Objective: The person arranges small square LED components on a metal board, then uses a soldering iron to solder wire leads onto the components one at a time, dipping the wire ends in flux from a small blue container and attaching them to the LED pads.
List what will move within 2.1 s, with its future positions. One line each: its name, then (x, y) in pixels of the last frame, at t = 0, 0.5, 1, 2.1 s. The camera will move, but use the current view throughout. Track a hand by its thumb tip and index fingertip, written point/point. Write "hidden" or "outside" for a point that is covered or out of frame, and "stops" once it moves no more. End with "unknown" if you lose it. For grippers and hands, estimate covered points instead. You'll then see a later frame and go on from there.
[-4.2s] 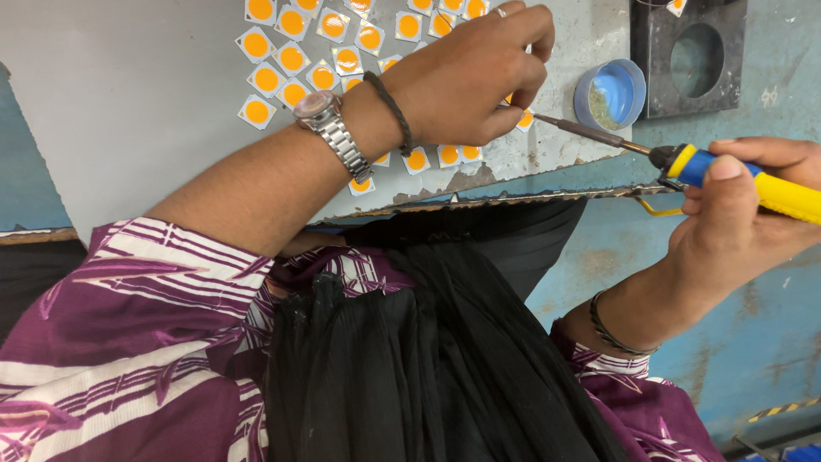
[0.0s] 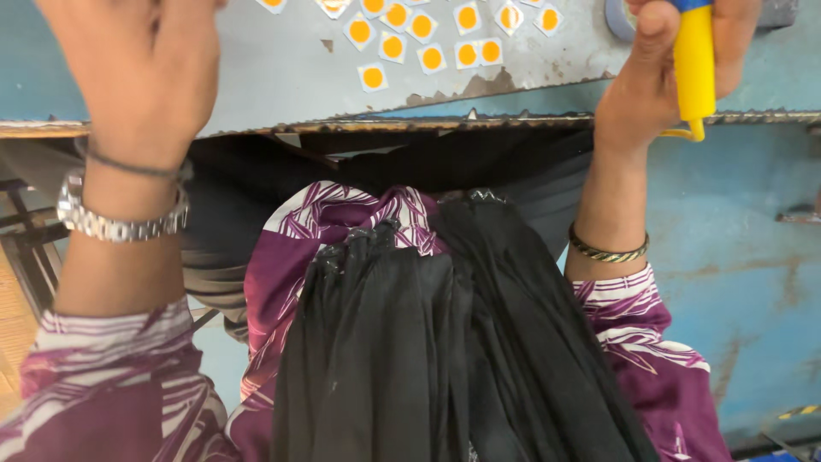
yellow and blue soldering iron: (691, 5) (673, 34) outside hidden
right hand: (656, 12)/outside outside (796, 17)/outside outside

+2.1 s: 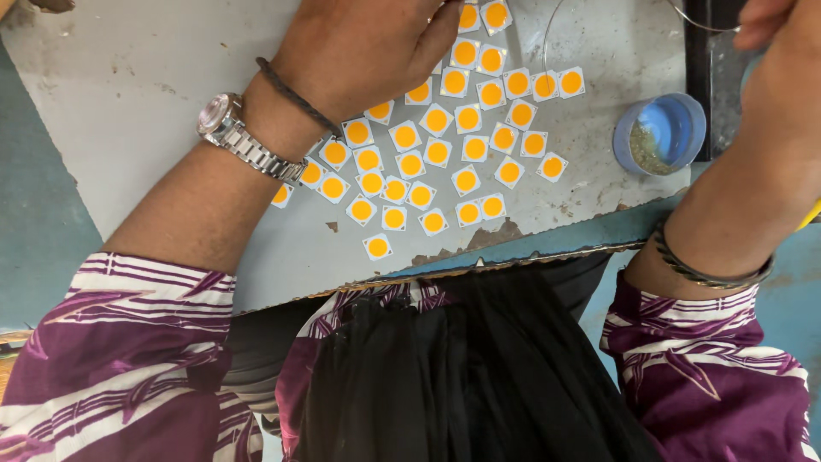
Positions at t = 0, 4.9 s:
left hand: (444, 7)/(440, 4) (463, 50)/(455, 49)
right hand: outside/(749, 10) outside/(775, 9)

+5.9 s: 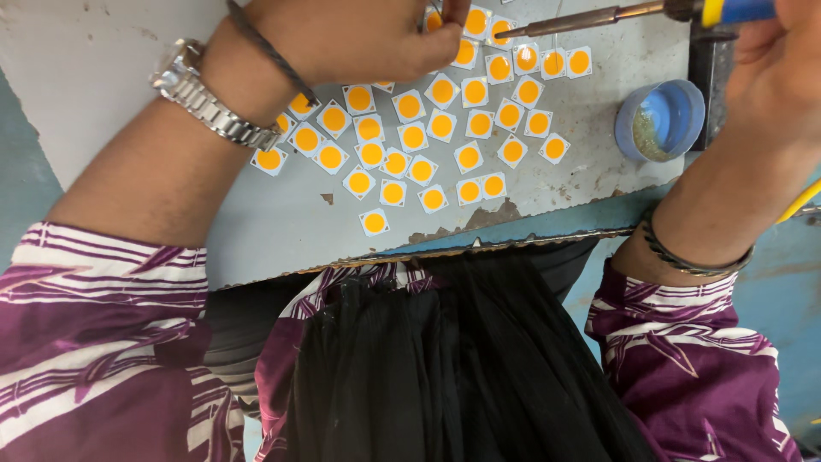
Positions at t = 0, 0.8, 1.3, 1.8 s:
yellow and blue soldering iron: (736, 8) outside outside outside
thin piece of solder wire: (472, 38) (476, 11) (478, 9) hidden
left hand: (453, 33)/(448, 15) (457, 9)/(436, 12) (463, 7)/(451, 9) unknown

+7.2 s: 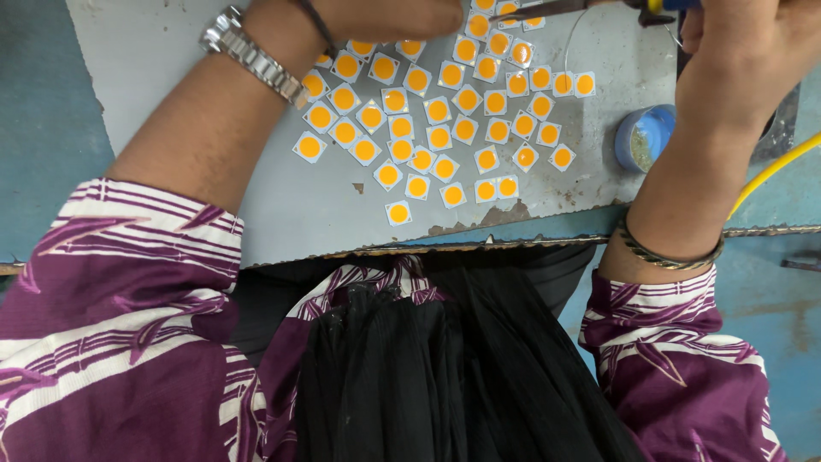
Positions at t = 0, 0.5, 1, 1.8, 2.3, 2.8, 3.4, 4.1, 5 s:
yellow and blue soldering iron: (676, 3) (669, 7) (677, 5) outside (628, 3) (663, 10) (661, 13) (650, 22) (666, 13)
thin piece of solder wire: hidden (477, 39) (465, 38) (446, 38) (447, 38) (468, 63) (468, 65) (468, 73) (485, 59)
right hand: outside/(702, 8) outside/(701, 9) outside/(702, 9) outside outside outside/(700, 8) outside/(703, 12) outside/(682, 13) outside/(694, 24)

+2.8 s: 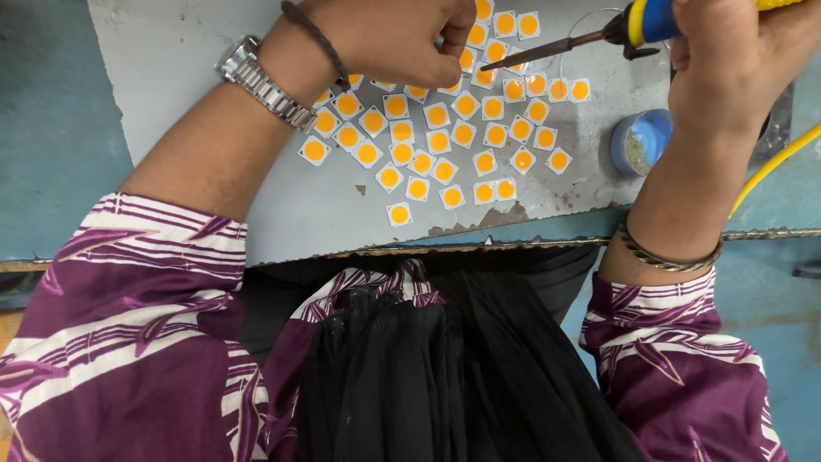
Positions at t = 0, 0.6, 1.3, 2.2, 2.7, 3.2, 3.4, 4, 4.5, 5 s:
yellow and blue soldering iron: (657, 18) (655, 21) (643, 29) (661, 21) (672, 16) (665, 5) (643, 15) (609, 28) (606, 28) (602, 36)
thin piece of solder wire: (468, 71) (468, 72) (469, 81) (485, 66) (491, 66) (446, 60) (424, 57) (440, 76) (439, 75) (429, 92)
left hand: (448, 74)/(444, 52) (450, 74)/(443, 53) (454, 76)/(449, 58) (469, 70)/(465, 52) (474, 67)/(467, 50) (414, 21)/(404, 24) (411, 53)/(398, 50) (425, 74)/(416, 74) (429, 74)/(420, 71) (407, 92)/(403, 85)
right hand: outside/(693, 16) outside/(697, 19) outside/(675, 21) outside/(689, 31) outside/(719, 10) outside/(695, 19) outside/(668, 26) outside/(635, 36) outside/(626, 25) (636, 3)/(655, 5)

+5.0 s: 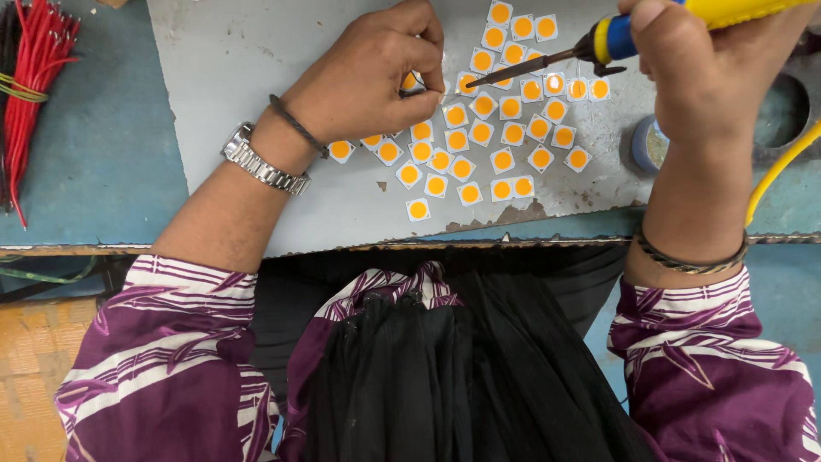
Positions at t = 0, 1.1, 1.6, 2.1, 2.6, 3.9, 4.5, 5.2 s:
yellow and blue soldering iron: (622, 36) (650, 35) (687, 19) (667, 24) (708, 17) (699, 146) (697, 141) (671, 132)
thin piece of solder wire: (450, 96) (472, 104) (505, 100) (502, 103) (494, 110) (495, 120) (504, 105) (497, 105)
left hand: (429, 96)/(426, 90) (460, 108)/(450, 101) (490, 114)/(481, 110) (491, 110)/(481, 104) (478, 112)/(472, 107) (482, 119)/(469, 115) (481, 110)/(471, 107) (480, 103)/(469, 102)
right hand: (657, 1)/(677, 3) outside/(677, 20) (723, 35)/(713, 20) (707, 16)/(696, 36) (725, 23)/(724, 20) (742, 128)/(739, 136) (741, 124)/(734, 131) (703, 112)/(701, 122)

